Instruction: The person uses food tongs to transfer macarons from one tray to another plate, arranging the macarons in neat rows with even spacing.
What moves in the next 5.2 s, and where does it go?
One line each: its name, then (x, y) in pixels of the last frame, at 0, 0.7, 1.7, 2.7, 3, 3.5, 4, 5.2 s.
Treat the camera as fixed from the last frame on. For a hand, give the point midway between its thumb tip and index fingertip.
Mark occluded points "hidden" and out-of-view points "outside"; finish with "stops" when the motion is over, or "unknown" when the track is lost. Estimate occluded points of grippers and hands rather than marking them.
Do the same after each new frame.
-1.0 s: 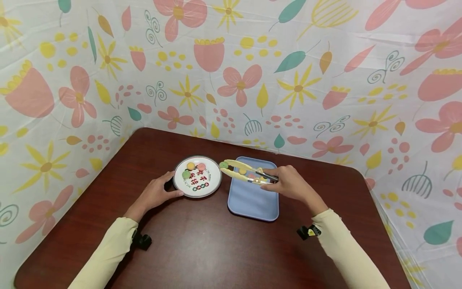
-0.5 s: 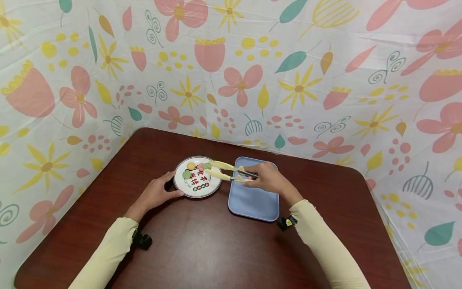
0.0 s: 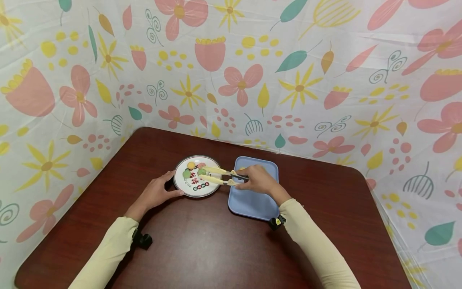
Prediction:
yellow-tipped food tongs: (227, 177) (227, 178) (271, 171) (289, 185) (288, 186) (288, 188) (288, 188) (288, 175)
yellow macaron: (263, 180) (263, 180) (263, 180) (263, 180) (263, 180) (264, 180) (264, 180) (261, 166)
right hand: (242, 181) (242, 182) (287, 176) (307, 192) (305, 194) (305, 196) (305, 195) (304, 181)

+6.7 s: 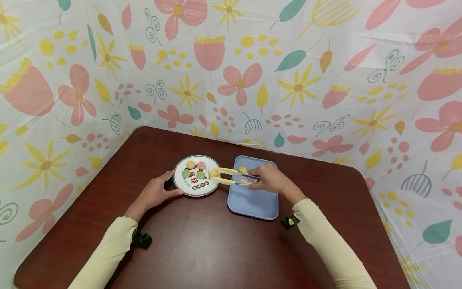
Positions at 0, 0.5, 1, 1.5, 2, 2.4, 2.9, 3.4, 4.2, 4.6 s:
yellow-tipped food tongs: (238, 177) (236, 177) (242, 174) (263, 168) (281, 175) (278, 181) (277, 184) (275, 185) (278, 184) (279, 179)
right hand: (255, 183) (252, 181) (258, 179) (280, 173) (297, 180) (295, 187) (293, 191) (291, 192) (294, 191) (296, 186)

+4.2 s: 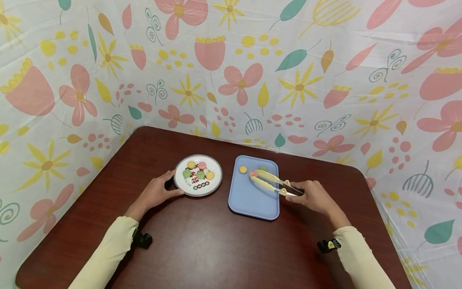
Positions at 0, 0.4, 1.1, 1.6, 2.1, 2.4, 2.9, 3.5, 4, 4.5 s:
yellow-tipped food tongs: (279, 184) (279, 179) (260, 169) (236, 171) (218, 178) (213, 181) (210, 183) (217, 179) (250, 168) (274, 169)
pink macaron: (253, 174) (254, 170) (234, 162) (209, 166) (192, 174) (188, 178) (185, 181) stops
right hand: (295, 191) (296, 186) (278, 176) (253, 177) (235, 182) (230, 185) (226, 186) (233, 183) (266, 174) (291, 174)

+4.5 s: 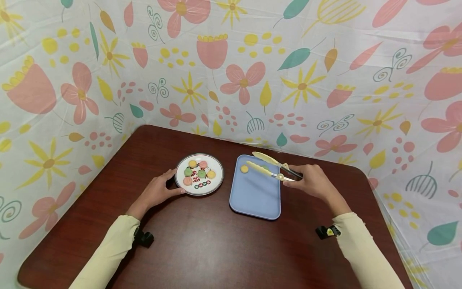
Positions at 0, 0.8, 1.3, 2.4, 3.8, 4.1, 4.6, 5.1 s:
yellow-tipped food tongs: (276, 169) (286, 176) (286, 176) (287, 174) (227, 182) (224, 184) (224, 184) (236, 176)
green macaron: (264, 169) (264, 169) (265, 168) (262, 165) (203, 177) (200, 180) stops
right hand: (293, 174) (302, 183) (302, 182) (303, 180) (245, 186) (241, 187) (240, 188) (253, 181)

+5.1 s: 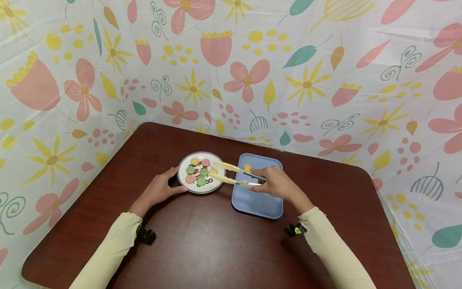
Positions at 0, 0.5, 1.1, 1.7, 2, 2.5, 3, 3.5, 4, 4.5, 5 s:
yellow-tipped food tongs: (239, 175) (262, 168) (271, 170) (271, 175) (271, 175) (271, 176) (276, 172) (274, 167) (258, 171) (243, 179) (238, 185)
yellow macaron: (247, 167) (247, 167) (247, 167) (247, 167) (247, 168) (247, 168) (252, 164) (248, 159) (231, 165) (217, 175) (212, 180)
right hand: (256, 180) (279, 175) (288, 177) (286, 179) (286, 180) (285, 181) (292, 179) (291, 173) (276, 177) (261, 184) (255, 188)

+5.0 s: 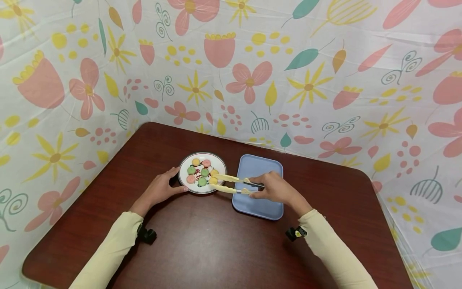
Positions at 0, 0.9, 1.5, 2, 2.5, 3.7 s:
yellow-tipped food tongs: (239, 185) (244, 182) (271, 178) (297, 180) (318, 181) (330, 194)
right hand: (255, 189) (262, 187) (288, 186) (311, 189) (330, 192) (339, 210)

